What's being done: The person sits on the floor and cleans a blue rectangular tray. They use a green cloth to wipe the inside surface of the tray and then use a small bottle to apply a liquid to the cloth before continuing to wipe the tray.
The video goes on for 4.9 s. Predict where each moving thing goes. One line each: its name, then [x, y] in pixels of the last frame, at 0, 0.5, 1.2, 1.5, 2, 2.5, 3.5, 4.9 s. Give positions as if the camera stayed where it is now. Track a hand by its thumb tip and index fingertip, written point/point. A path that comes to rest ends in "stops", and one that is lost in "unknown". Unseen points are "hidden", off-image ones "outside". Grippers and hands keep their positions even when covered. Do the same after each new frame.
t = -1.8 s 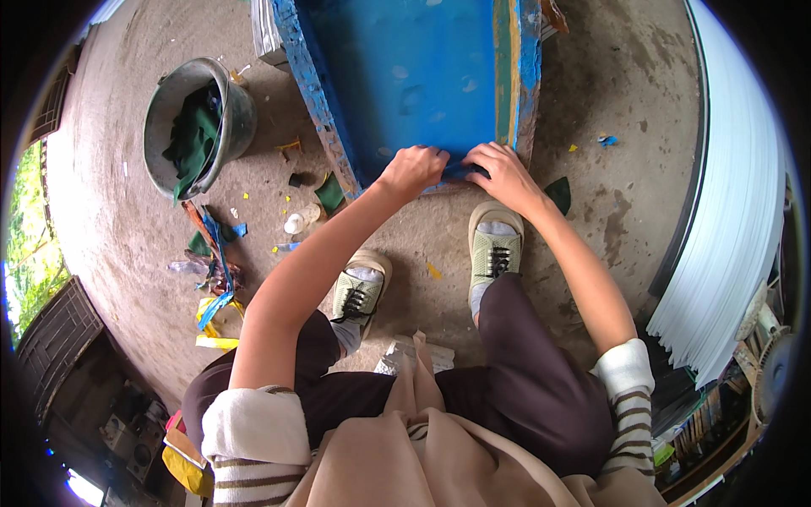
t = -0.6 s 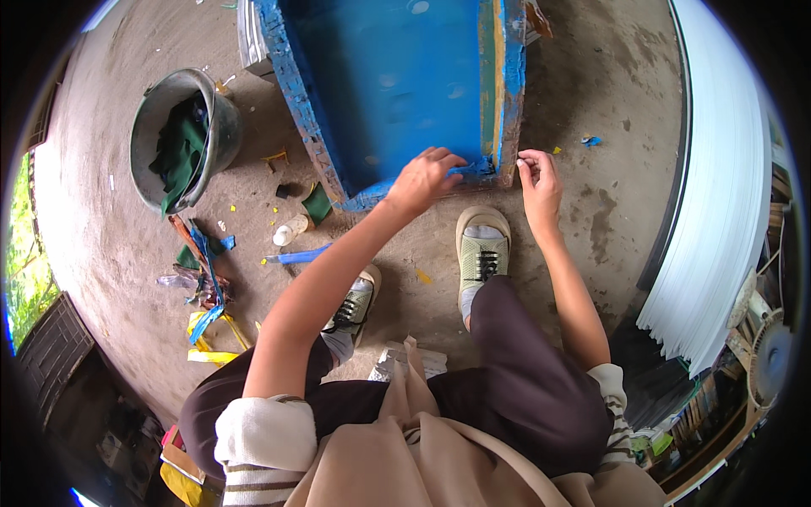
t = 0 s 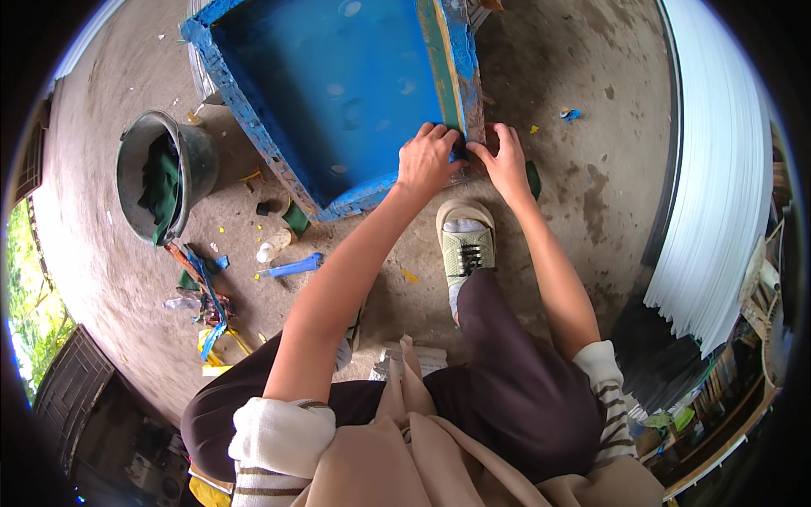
left hand: [461, 161]/[454, 143] [459, 161]/[452, 146] [455, 185]/[447, 156] [458, 177]/[449, 158] [387, 207]/[372, 193] [329, 212]/[305, 193] [348, 215]/[338, 198] [341, 203]/[332, 194]
right hand: [468, 145]/[491, 127] [467, 142]/[492, 125] [477, 150]/[488, 134] [481, 150]/[490, 137] [458, 143]/[465, 121] [371, 206]/[357, 195] [367, 212]/[359, 194] [367, 202]/[361, 191]

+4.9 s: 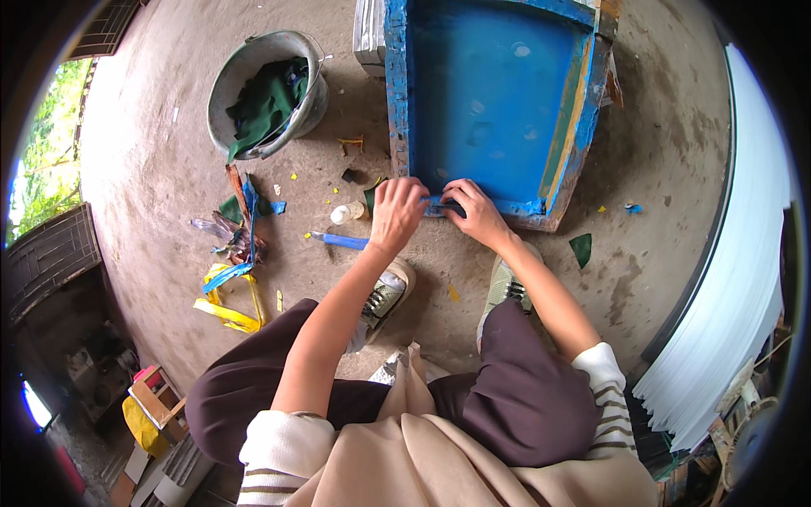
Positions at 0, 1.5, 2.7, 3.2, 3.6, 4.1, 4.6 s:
blue rectangular wooden-framed tray: [492, 101] [493, 102] [484, 106] [461, 22] outside [502, 147] [502, 139]
left hand: [424, 202]/[423, 191] [412, 94]/[377, 66] [411, 140]/[392, 119] [349, 92]/[325, 68] [314, 85]/[298, 59] [422, 162]/[405, 143] [424, 156]/[395, 129]
right hand: [447, 212]/[447, 200] [445, 216]/[441, 202] [552, 170]/[571, 163] [655, 153]/[674, 133] [667, 203]/[671, 155] [574, 196]/[567, 194] [583, 181]/[584, 173]

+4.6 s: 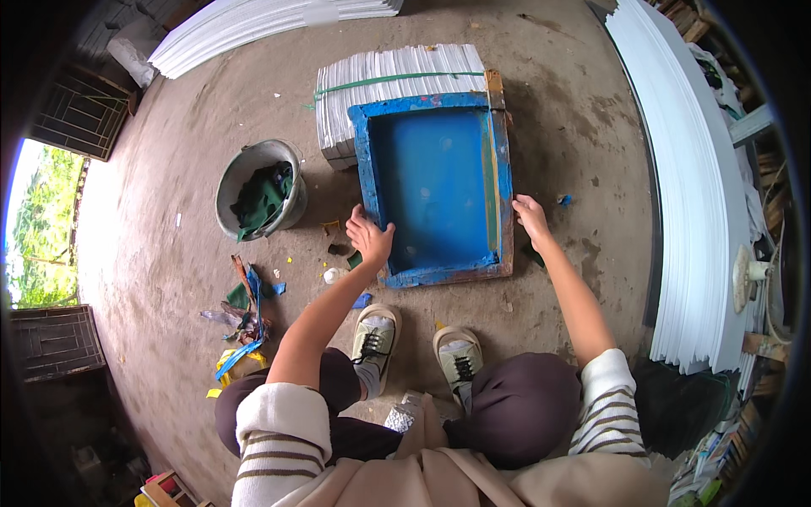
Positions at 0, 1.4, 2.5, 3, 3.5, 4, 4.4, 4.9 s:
left hand: [386, 222]/[360, 206] [485, 273]/[481, 258] [325, 258]/[323, 240] [362, 142]/[352, 126] [358, 141]/[353, 132] [370, 139]/[357, 132] [377, 139]/[361, 130] [380, 176]/[354, 154]
right hand: [512, 199]/[513, 194] [497, 260]/[510, 248] [397, 171]/[401, 165] [382, 134]/[390, 126] [378, 145]/[382, 132] [381, 145]/[382, 134] [386, 146]/[386, 131] [494, 171]/[517, 145]

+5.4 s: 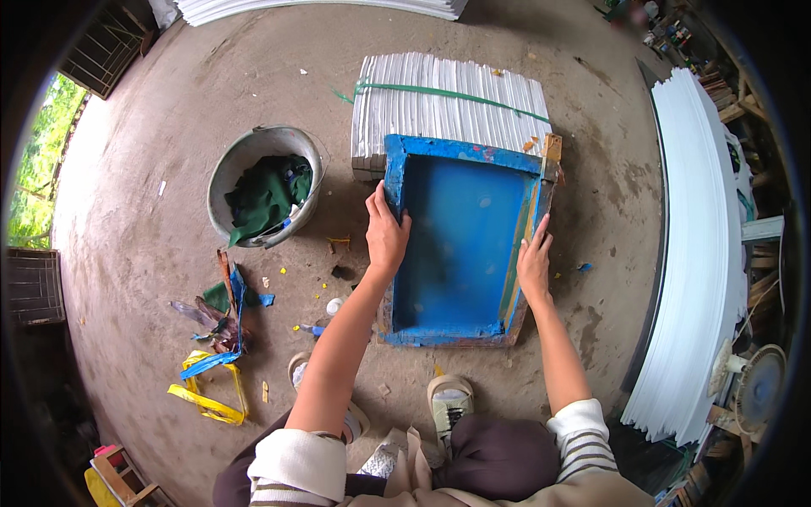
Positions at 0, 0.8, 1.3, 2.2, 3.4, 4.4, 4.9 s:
large dark green cloth: [262, 205] [262, 205] [262, 205] [368, 205] [237, 332] [292, 319] [347, 289]
blue utility knife: [316, 331] [316, 331] [316, 331] [316, 331] [339, 323] [323, 321] [401, 256]
left hand: [404, 212]/[379, 181] [226, 329]/[222, 310] [246, 265]/[227, 242] [313, 267]/[316, 241] [236, 326]/[229, 317] [245, 323]/[257, 292] [324, 335]/[318, 297]
right hand: [525, 241]/[548, 215] [331, 282]/[321, 272] [250, 235]/[252, 217] [359, 184]/[396, 135] [340, 328]/[336, 323] [263, 332]/[305, 295] [375, 300]/[384, 266]

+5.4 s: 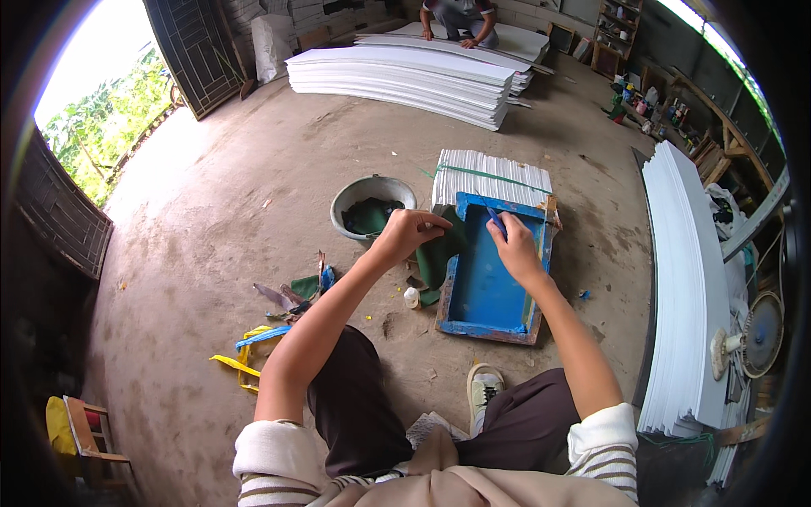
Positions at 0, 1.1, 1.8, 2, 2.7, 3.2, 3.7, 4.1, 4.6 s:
large dark green cloth: [437, 251] [428, 236] [427, 256] [426, 253] [443, 263] [452, 259] [431, 252] [424, 258] [415, 253]
blue utility knife: [495, 221] [451, 232] [453, 247] [452, 244] [479, 217] [491, 218] [489, 239] [457, 251] [481, 280]
left hand: [442, 236]/[450, 226] [430, 230]/[445, 211] [425, 237]/[444, 217] [425, 237]/[444, 213] [431, 251]/[444, 233] [456, 262]/[447, 225] [435, 253]/[453, 227] [431, 254]/[447, 228] [417, 250]/[431, 220]
right hand: [488, 226]/[496, 222] [456, 241]/[461, 243] [462, 259]/[462, 260] [466, 260]/[466, 262] [457, 244]/[472, 235] [466, 235]/[483, 232] [480, 241]/[494, 241] [460, 259]/[473, 262] [478, 285]/[488, 288]

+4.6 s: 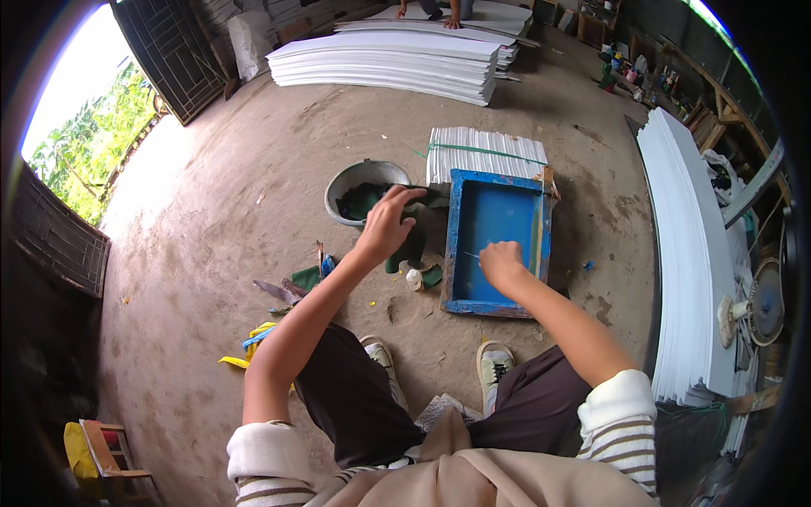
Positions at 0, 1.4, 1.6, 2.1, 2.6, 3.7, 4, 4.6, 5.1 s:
large dark green cloth: [413, 233] [458, 267] [456, 234] [422, 220] [362, 218] stops
blue utility knife: [483, 256] [477, 224] [502, 217] [498, 201] [448, 231] [405, 272] [417, 277] stops
small translucent bottle with white cap: [414, 279] [414, 279] [414, 279] [414, 279] [414, 279] [364, 290] [370, 286] [422, 256] [464, 272]
left hand: [414, 230]/[427, 198] [452, 267]/[442, 256] [444, 251]/[442, 241] [424, 219]/[428, 204] [375, 217]/[368, 202] [376, 294]/[366, 280] [381, 292]/[372, 277] [429, 258]/[424, 245] [470, 275]/[465, 270]
right hand: [480, 261]/[490, 264] [465, 254]/[476, 246] [481, 234]/[493, 228] [480, 209]/[486, 210] [442, 232]/[444, 227] [413, 284]/[410, 272] [430, 272]/[426, 266] [509, 281]/[517, 269] [505, 279]/[507, 274]

